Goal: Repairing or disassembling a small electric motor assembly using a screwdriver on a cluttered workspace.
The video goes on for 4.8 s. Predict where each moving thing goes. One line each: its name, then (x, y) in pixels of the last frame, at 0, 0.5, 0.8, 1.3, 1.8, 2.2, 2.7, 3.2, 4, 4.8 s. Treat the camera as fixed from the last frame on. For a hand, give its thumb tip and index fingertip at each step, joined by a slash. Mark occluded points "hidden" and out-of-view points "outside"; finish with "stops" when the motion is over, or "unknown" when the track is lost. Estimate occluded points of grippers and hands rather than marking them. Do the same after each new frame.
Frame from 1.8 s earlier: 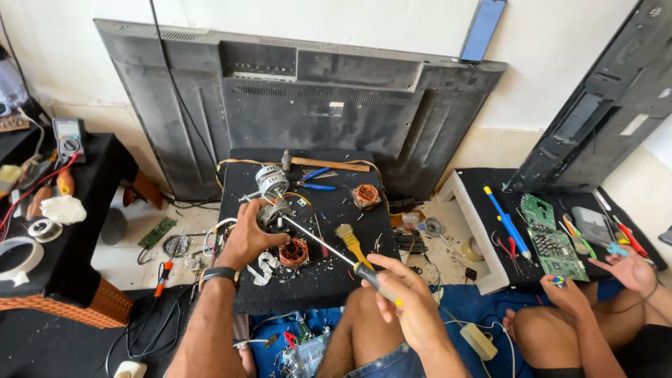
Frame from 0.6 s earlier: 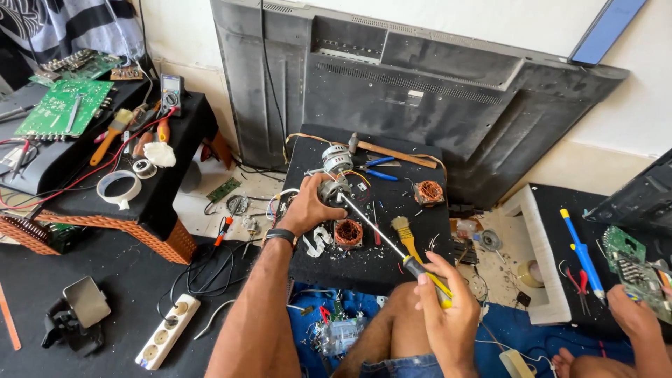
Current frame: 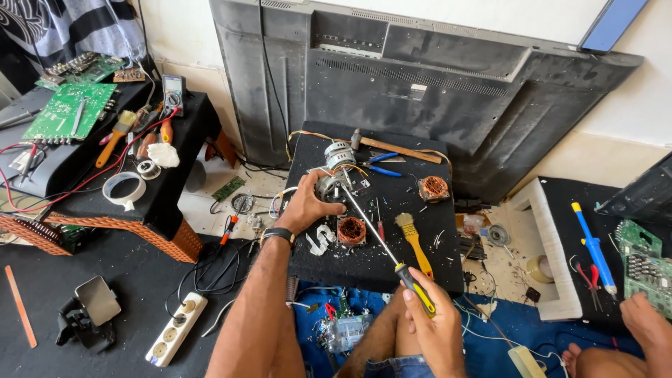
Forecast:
left hand: (343, 212)/(332, 176) (342, 213)/(333, 176) (343, 214)/(332, 176) (343, 214)/(333, 176) (343, 214)/(334, 177) (344, 215)/(336, 177) (347, 219)/(339, 182) (329, 177)/(329, 184) (332, 180)/(327, 187) (326, 177)/(320, 186)
right hand: (407, 296)/(412, 272) (404, 297)/(411, 271) (404, 299)/(411, 273) (406, 299)/(412, 273) (404, 301)/(411, 273) (406, 293)/(412, 270) (420, 277)/(421, 260) (412, 288)/(413, 262) (395, 300)/(400, 272) (419, 284)/(425, 261)

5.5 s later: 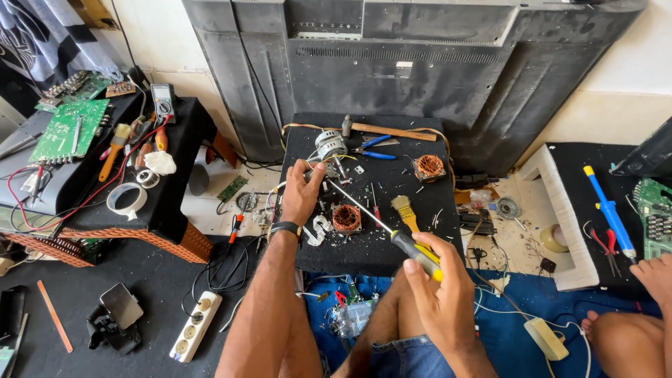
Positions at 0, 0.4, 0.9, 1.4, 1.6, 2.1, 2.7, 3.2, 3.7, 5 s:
long screwdriver with yellow and black handle: (385, 228) (385, 231) (384, 230) (386, 230) (389, 226) (385, 225) (399, 229) (402, 226) (401, 230) (402, 238)
small grey metal motor assembly with wires: (319, 178) (319, 178) (319, 177) (316, 180) (315, 178) (308, 186) (319, 187) (323, 186) stops
left hand: (321, 164)/(316, 173) (322, 166)/(317, 174) (319, 164)/(314, 171) (318, 168)/(311, 173) (316, 168)/(309, 173) (306, 177)/(304, 181) (323, 174)/(318, 180) (324, 172)/(318, 177) (326, 171)/(320, 176) (332, 170)/(327, 175)
right hand: (407, 263)/(420, 235) (409, 266)/(413, 242) (404, 268)/(418, 240) (413, 266)/(426, 233) (420, 254)/(428, 230) (419, 252)/(424, 225) (426, 258)/(434, 243) (435, 251)/(450, 233) (426, 264)/(435, 236) (424, 272)/(437, 246)

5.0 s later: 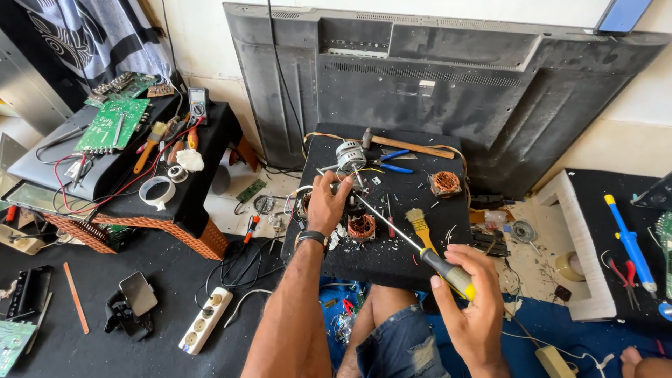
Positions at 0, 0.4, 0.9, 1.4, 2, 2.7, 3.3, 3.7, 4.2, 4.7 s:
long screwdriver with yellow and black handle: (415, 246) (407, 256) (426, 249) (375, 172) (368, 173) (377, 174) (374, 175) (380, 176) (405, 201) (406, 277)
left hand: (350, 178)/(344, 183) (348, 177)/(341, 183) (349, 178)/(343, 184) (360, 183)/(352, 186) (361, 182)/(353, 186) (362, 182)/(355, 186) (365, 183)/(357, 186) (360, 180)/(354, 184) (353, 182)/(349, 184) (344, 183)/(332, 185)
right hand: (434, 281)/(449, 256) (429, 298)/(438, 256) (428, 286)/(434, 256) (360, 203)/(365, 202) (364, 200)/(365, 198) (366, 203)/(366, 200) (364, 199)/(370, 203) (368, 199)/(371, 199) (392, 218)/(395, 213) (405, 303)/(403, 274)

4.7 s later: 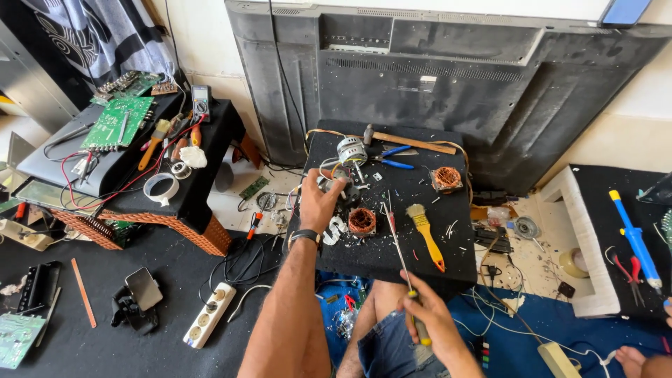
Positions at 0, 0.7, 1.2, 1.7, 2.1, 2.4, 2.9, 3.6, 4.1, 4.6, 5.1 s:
long screwdriver with yellow and black handle: (405, 273) (413, 281) (420, 270) (411, 257) stops
left hand: (343, 178)/(331, 180) (338, 176)/(322, 174) stops
right hand: (403, 299)/(402, 270) (432, 332)/(426, 293) (452, 301)/(444, 279) (438, 284)/(431, 263) (442, 281)/(432, 262) (443, 281)/(433, 264) (443, 280)/(434, 264) (445, 278)/(435, 263) stops

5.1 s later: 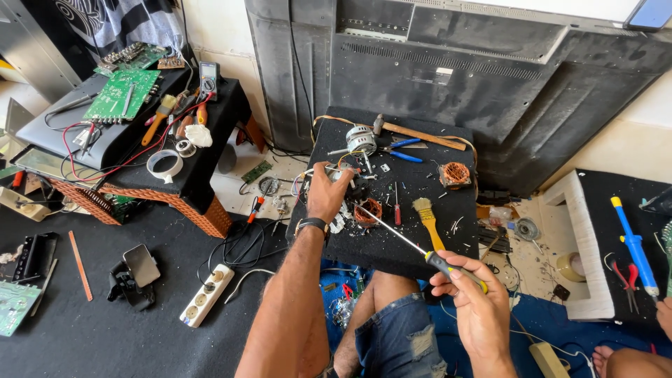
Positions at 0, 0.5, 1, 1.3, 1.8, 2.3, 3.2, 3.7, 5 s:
right hand: (457, 273)/(446, 260) (459, 273)/(447, 260) (454, 266)/(435, 260) (443, 272)/(435, 261) (449, 283)/(441, 258) (450, 268)/(455, 247) (445, 273)/(450, 253) (445, 272)/(448, 253) (454, 267)/(445, 257)

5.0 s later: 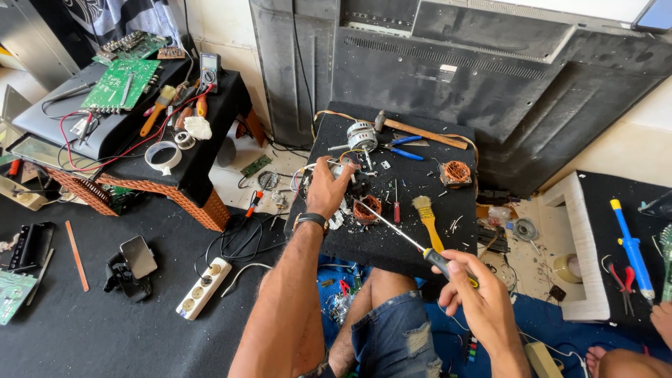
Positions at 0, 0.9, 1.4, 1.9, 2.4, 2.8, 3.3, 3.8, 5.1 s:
right hand: (453, 267)/(443, 256) (438, 276)/(433, 264) (435, 276)/(435, 258) (466, 258)/(468, 247) (455, 262)/(455, 242) (443, 261)/(463, 236) (437, 269)/(442, 238) (439, 271)/(451, 234) (442, 259)/(456, 231)

